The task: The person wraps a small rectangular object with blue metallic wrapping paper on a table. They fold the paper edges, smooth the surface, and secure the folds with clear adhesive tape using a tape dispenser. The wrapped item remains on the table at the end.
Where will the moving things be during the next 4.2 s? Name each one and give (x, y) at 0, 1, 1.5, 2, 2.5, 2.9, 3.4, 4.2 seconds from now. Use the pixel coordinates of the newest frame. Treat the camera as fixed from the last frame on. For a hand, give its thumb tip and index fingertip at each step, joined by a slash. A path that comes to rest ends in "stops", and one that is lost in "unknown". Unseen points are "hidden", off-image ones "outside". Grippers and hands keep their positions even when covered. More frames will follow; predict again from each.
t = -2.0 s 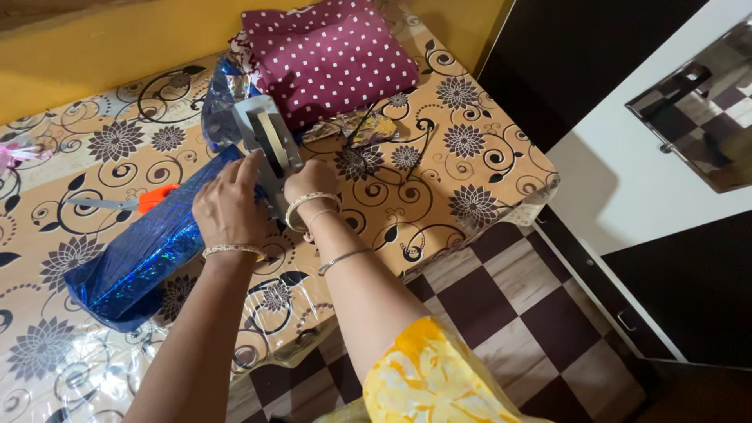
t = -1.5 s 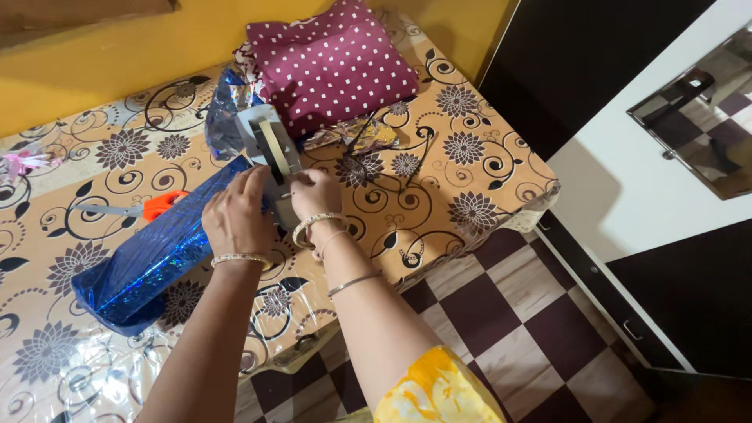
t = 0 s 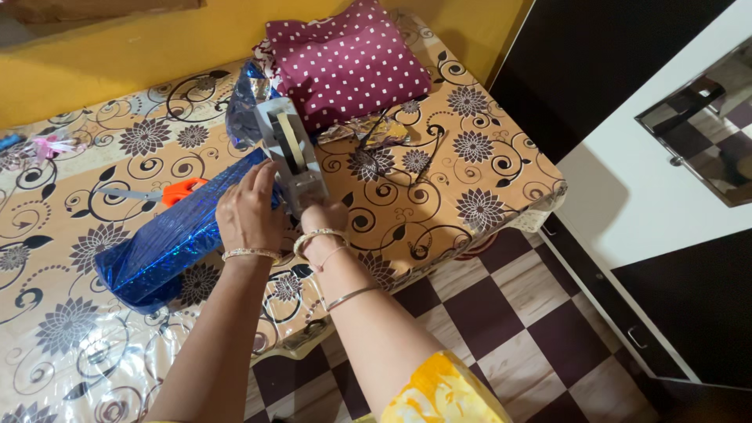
box wrapped in blue metallic paper: (182, 233) (185, 231) (182, 229) (148, 223) (63, 242) (7, 250) outside outside
piece of clear adhesive tape: hidden hidden hidden hidden (73, 175) outside outside outside
left hand: (275, 200)/(277, 164) (273, 191)/(272, 159) (269, 195)/(271, 158) (206, 176)/(183, 136) (37, 194)/outside outside outside outside
right hand: (305, 197)/(306, 197) (318, 193)/(315, 200) (317, 207)/(315, 212) (242, 166)/(241, 164) (81, 176)/(78, 170) outside outside outside

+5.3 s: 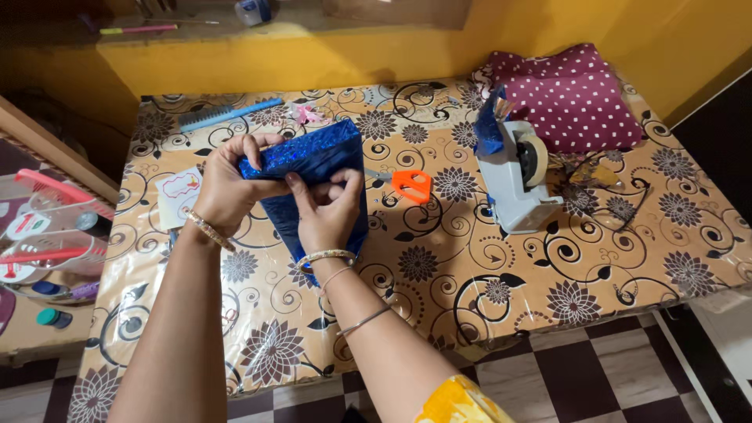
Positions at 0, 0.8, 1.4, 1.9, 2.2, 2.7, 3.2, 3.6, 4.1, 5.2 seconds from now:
box wrapped in blue metallic paper: (311, 188) (309, 199) (310, 201) (314, 193) (318, 200) (298, 204) (305, 204) (313, 203) (306, 204) (306, 199)
left hand: (286, 188)/(255, 167) (295, 168)/(301, 117) (315, 181)/(302, 131) (301, 173)/(297, 130) (327, 189)/(279, 150) (294, 196)/(267, 140) (297, 179)/(278, 149) (299, 185)/(276, 154) (311, 180)/(300, 138) (290, 217)/(274, 198)
right hand: (290, 175)/(331, 179) (305, 145)/(308, 122) (314, 146)/(330, 107) (308, 174)/(311, 127) (333, 163)/(344, 118) (287, 176)/(277, 138) (317, 171)/(310, 133) (336, 173)/(333, 136) (313, 170)/(313, 107) (329, 177)/(316, 145)

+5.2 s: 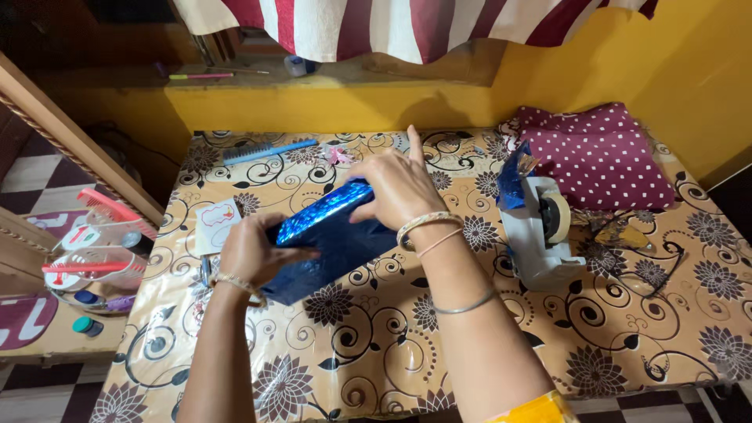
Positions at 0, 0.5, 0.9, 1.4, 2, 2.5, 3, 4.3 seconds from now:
box wrapped in blue metallic paper: (331, 241) (341, 226) (342, 216) (340, 206) (346, 201) (352, 193) (352, 186) (370, 190)
left hand: (315, 257)/(302, 237) (347, 228)/(335, 204) (343, 229)/(332, 199) (340, 213)/(320, 184) (346, 221)/(320, 207) (350, 214)/(327, 196) (353, 213)/(305, 187) (359, 224)/(361, 196)
right hand: (355, 222)/(345, 191) (332, 218)/(311, 136) (366, 209)/(364, 179) (355, 209)/(367, 181) (383, 152)/(371, 131) (383, 134)/(401, 116) (341, 178)/(366, 154) (391, 152)/(411, 135)

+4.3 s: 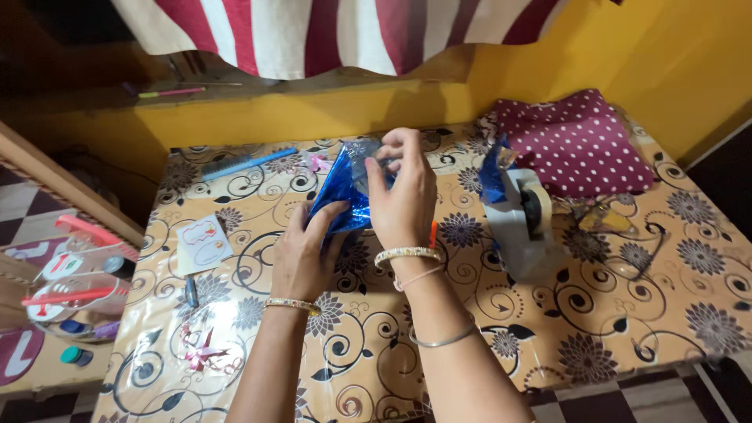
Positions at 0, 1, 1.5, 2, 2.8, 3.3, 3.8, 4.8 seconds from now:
box wrapped in blue metallic paper: (350, 197) (423, 244) (433, 268) (436, 263) (438, 261) (432, 261) (437, 257) (374, 258)
left hand: (343, 232)/(342, 204) (440, 239)/(456, 218) (467, 255)/(481, 240) (468, 255)/(481, 243) (473, 258)/(483, 243) (463, 255)/(478, 241) (475, 259)/(480, 236) (361, 259)/(358, 229)
right hand: (368, 158)/(387, 140) (492, 231)/(508, 220) (508, 249)/(528, 237) (508, 249)/(515, 253) (521, 262)/(518, 275) (515, 282)/(510, 275) (508, 272)/(508, 271) (369, 204)/(366, 208)

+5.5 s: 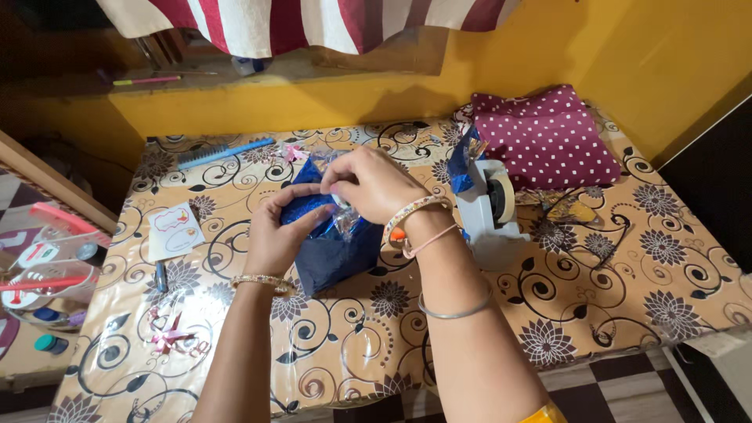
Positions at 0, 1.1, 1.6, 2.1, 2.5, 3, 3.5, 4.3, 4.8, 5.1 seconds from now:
box wrapped in blue metallic paper: (333, 229) (329, 232) (326, 230) (330, 228) (337, 222) (329, 220) (330, 214) (321, 189) (353, 181) (351, 191)
left hand: (329, 212)/(325, 196) (326, 217)/(317, 193) (326, 222)/(316, 194) (296, 196)/(262, 153) (338, 248)/(254, 144) (335, 223)/(250, 153) (334, 217)/(240, 149) (334, 193)/(236, 175) (387, 222)/(269, 198) (331, 222)/(278, 160)
right hand: (335, 190)/(327, 188) (321, 206)/(335, 174) (326, 207)/(340, 175) (348, 164)/(365, 152) (380, 173)/(367, 134) (344, 222)/(327, 181) (345, 197)/(335, 162) (309, 183)/(351, 126) (321, 205)/(383, 118) (350, 207)/(367, 127)

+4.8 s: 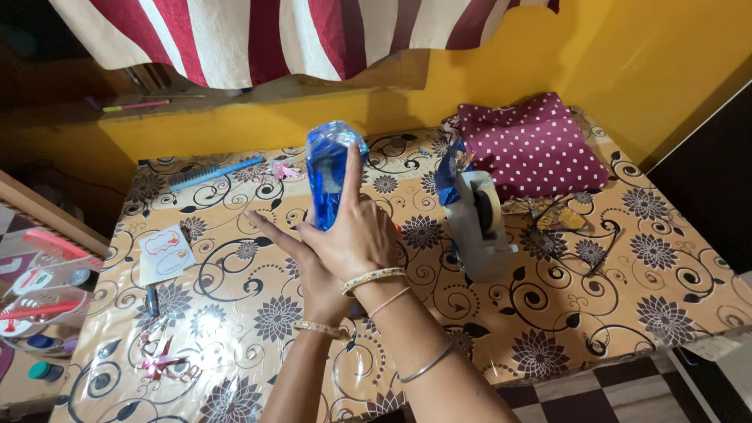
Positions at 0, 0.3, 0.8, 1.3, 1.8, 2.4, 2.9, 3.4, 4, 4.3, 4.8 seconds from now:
box wrapped in blue metallic paper: (335, 200) (334, 210) (308, 221) (294, 215) (296, 217) (303, 218) (313, 220) (370, 219) (409, 253) (411, 261) (422, 255)
left hand: (371, 240)/(251, 220) (317, 240)/(262, 181) (302, 243)/(247, 170) (302, 238)/(235, 214) (307, 242)/(257, 228) (303, 247)/(291, 224) (315, 254)/(309, 223) (379, 252)/(383, 218) (450, 268)/(449, 239) (447, 280)/(458, 248) (449, 273)/(454, 244)
right hand: (304, 224)/(362, 137) (334, 225)/(348, 146) (325, 238)/(316, 139) (294, 234)/(300, 199) (291, 218)/(307, 181) (315, 188)/(331, 161) (310, 190)/(339, 167) (394, 205)/(409, 194) (462, 241)/(476, 233) (470, 248)/(478, 252) (487, 237)/(475, 259)

